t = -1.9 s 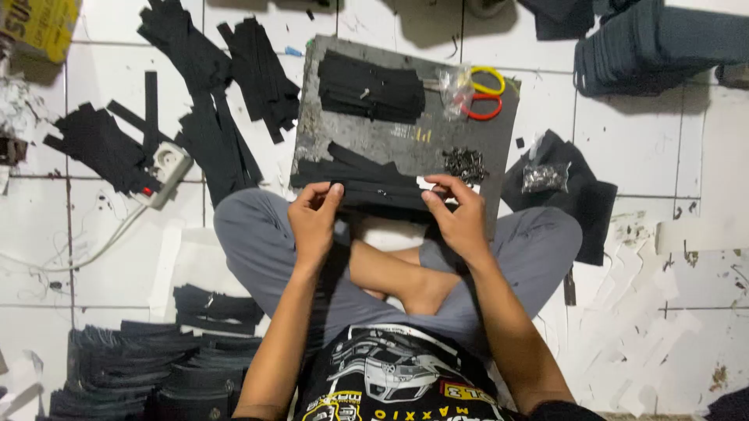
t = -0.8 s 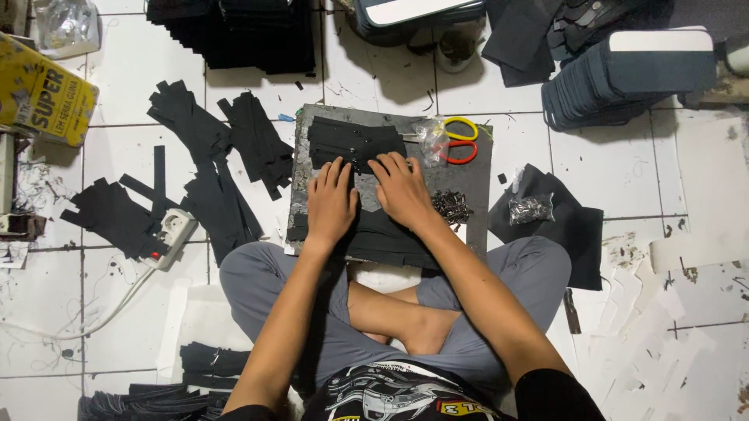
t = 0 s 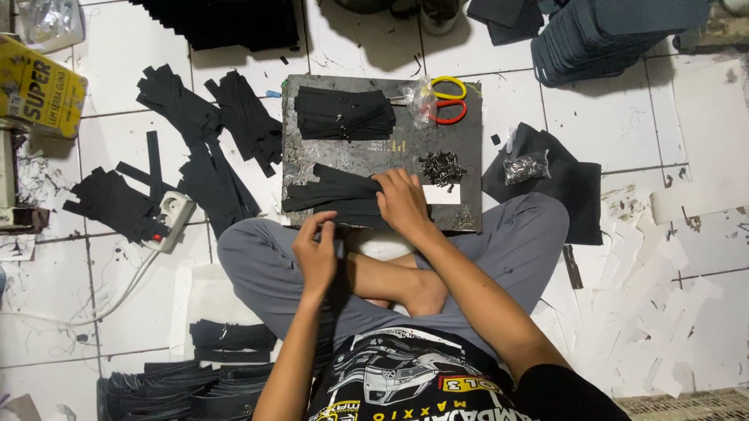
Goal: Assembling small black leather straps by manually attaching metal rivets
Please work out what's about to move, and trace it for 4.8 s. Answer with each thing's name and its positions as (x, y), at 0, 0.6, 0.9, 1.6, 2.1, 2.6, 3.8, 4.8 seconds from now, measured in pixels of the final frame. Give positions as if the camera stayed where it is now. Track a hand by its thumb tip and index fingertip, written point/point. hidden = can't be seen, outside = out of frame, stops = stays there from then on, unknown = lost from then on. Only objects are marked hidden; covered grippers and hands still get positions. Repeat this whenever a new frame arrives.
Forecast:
black strap: (349, 208) (376, 216) (378, 244) (398, 237) (375, 230) (386, 244) (394, 242) (395, 247)
left hand: (329, 224)/(337, 216) (367, 208)/(364, 202) (375, 219)/(388, 215) (399, 250)/(410, 251) (348, 225)/(344, 228) (391, 238)/(387, 236) (386, 232)/(390, 229) (394, 239)/(394, 235)
right hand: (378, 195)/(374, 178) (393, 240)/(383, 232) (394, 274)/(395, 257) (401, 234)/(398, 234) (422, 233)/(424, 228) (394, 228)/(391, 221) (404, 234)/(402, 229) (441, 199)/(433, 191)

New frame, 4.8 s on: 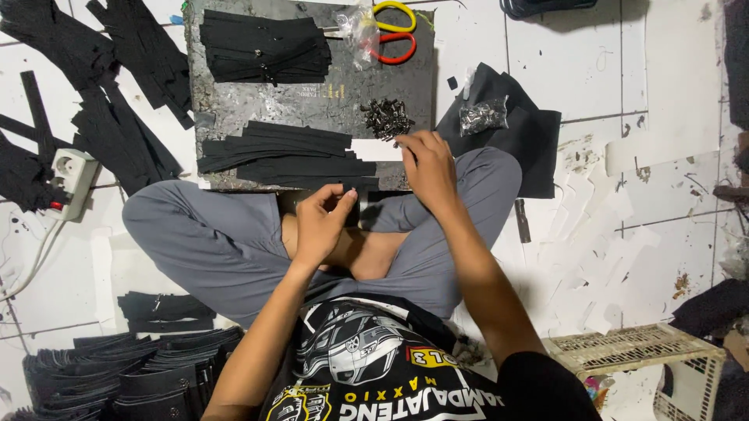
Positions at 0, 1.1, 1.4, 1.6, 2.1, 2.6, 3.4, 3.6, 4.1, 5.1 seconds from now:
small metal rivet: (397, 141) (365, 188) (358, 195) (357, 195) (356, 196) (357, 192) (354, 197) hidden hidden hidden
right hand: (404, 150)/(395, 141) (369, 189)/(371, 181) (362, 196)/(362, 187) (361, 199)/(360, 190) (361, 202)/(360, 191) (362, 196)/(359, 189) (359, 200)/(355, 189) (355, 199)/(357, 187) (355, 199)/(354, 194) (354, 203)/(355, 198)

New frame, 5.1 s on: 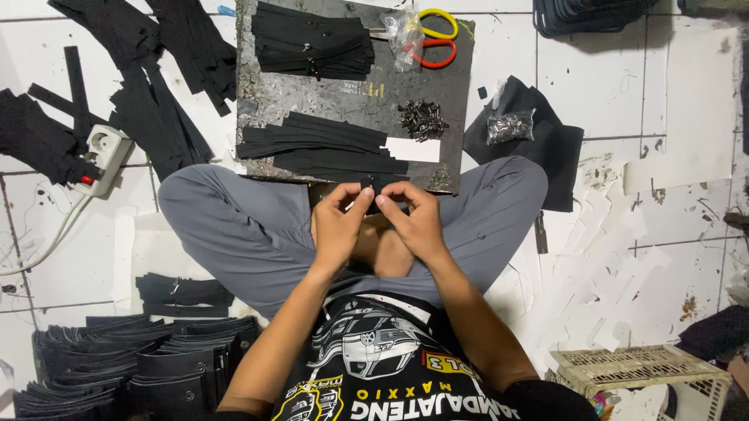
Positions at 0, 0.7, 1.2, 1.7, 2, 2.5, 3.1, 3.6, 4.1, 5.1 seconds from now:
left hand: (366, 194)/(367, 189) (380, 204)/(384, 200) (378, 204)/(380, 200) (378, 204)/(381, 200) (379, 202)/(381, 200) (377, 199)/(380, 198) (375, 196)/(380, 197) (372, 197)/(375, 196) (375, 200)/(379, 200) (366, 196)/(368, 191)
right hand: (378, 200)/(379, 196) (379, 193)/(378, 189) (378, 193)/(378, 190) (378, 196)/(377, 191) (379, 195)/(377, 192) (377, 195)/(375, 192) (376, 195)/(373, 190) (377, 198)/(375, 189) (378, 194)/(374, 191) (374, 199)/(377, 176)

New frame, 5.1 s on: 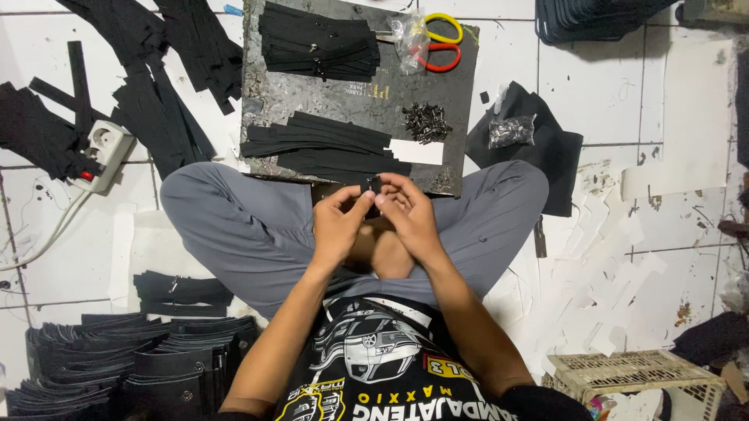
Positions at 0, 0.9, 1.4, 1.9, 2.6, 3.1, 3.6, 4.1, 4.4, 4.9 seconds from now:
small metal rivet: hidden hidden hidden (366, 184) hidden hidden hidden hidden hidden (404, 179)
left hand: (368, 196)/(370, 190) (376, 201)/(380, 197) (361, 188)/(364, 187) (353, 184)/(356, 181) (376, 200)/(379, 200) (379, 199)/(382, 202) (380, 200)/(385, 198) (378, 200)/(384, 200) (379, 201)/(384, 201) (374, 202)/(376, 195)
right hand: (377, 199)/(379, 176) (381, 193)/(379, 192) (376, 199)/(375, 198) (374, 206)/(378, 175) (380, 202)/(381, 192) (383, 195)/(378, 193) (380, 193)/(379, 189) (381, 195)/(378, 190) (379, 198)/(378, 193) (411, 181)/(403, 176)

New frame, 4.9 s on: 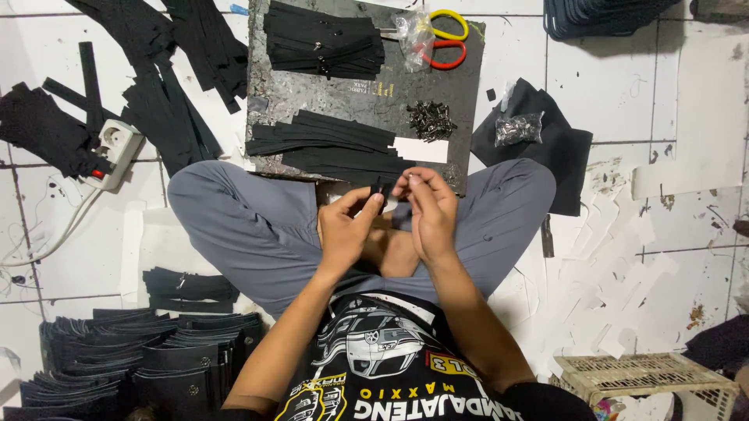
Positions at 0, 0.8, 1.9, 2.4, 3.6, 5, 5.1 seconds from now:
small metal rivet: (406, 177) (395, 184) (385, 186) (393, 184) (387, 190) (385, 199) (385, 198)
right hand: (413, 178)/(405, 174) (405, 183)/(394, 179) (387, 192)/(382, 192) (398, 190)/(394, 185) (388, 198)/(387, 193) stops

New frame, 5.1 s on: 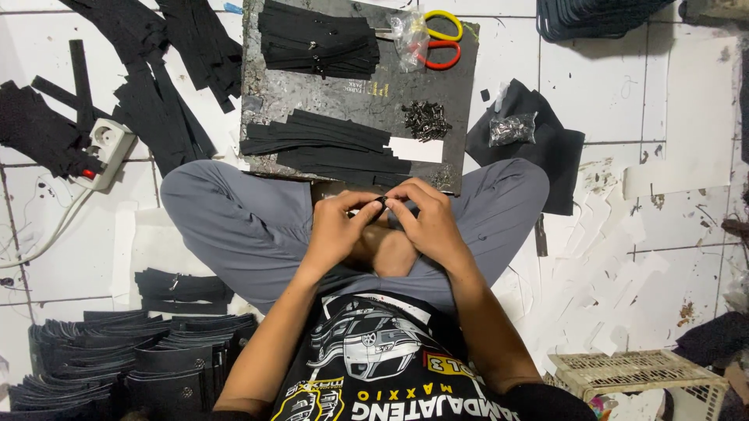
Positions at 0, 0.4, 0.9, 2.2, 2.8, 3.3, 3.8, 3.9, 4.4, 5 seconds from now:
black strap: (378, 207) (373, 204) (382, 196) (383, 196) (384, 195) (384, 194) (380, 202) (379, 201) (368, 198) (369, 195)
small metal rivet: (384, 200) hidden hidden hidden hidden hidden hidden hidden (365, 191) (366, 191)
left hand: (377, 207)/(379, 203) (373, 204)/(373, 200) (383, 200)/(386, 197) (383, 203)/(386, 199) (385, 204)/(387, 201) (384, 203)/(388, 201) (376, 198)/(379, 191) (375, 198)/(376, 195) (347, 184)/(346, 181) (352, 185)/(354, 190)

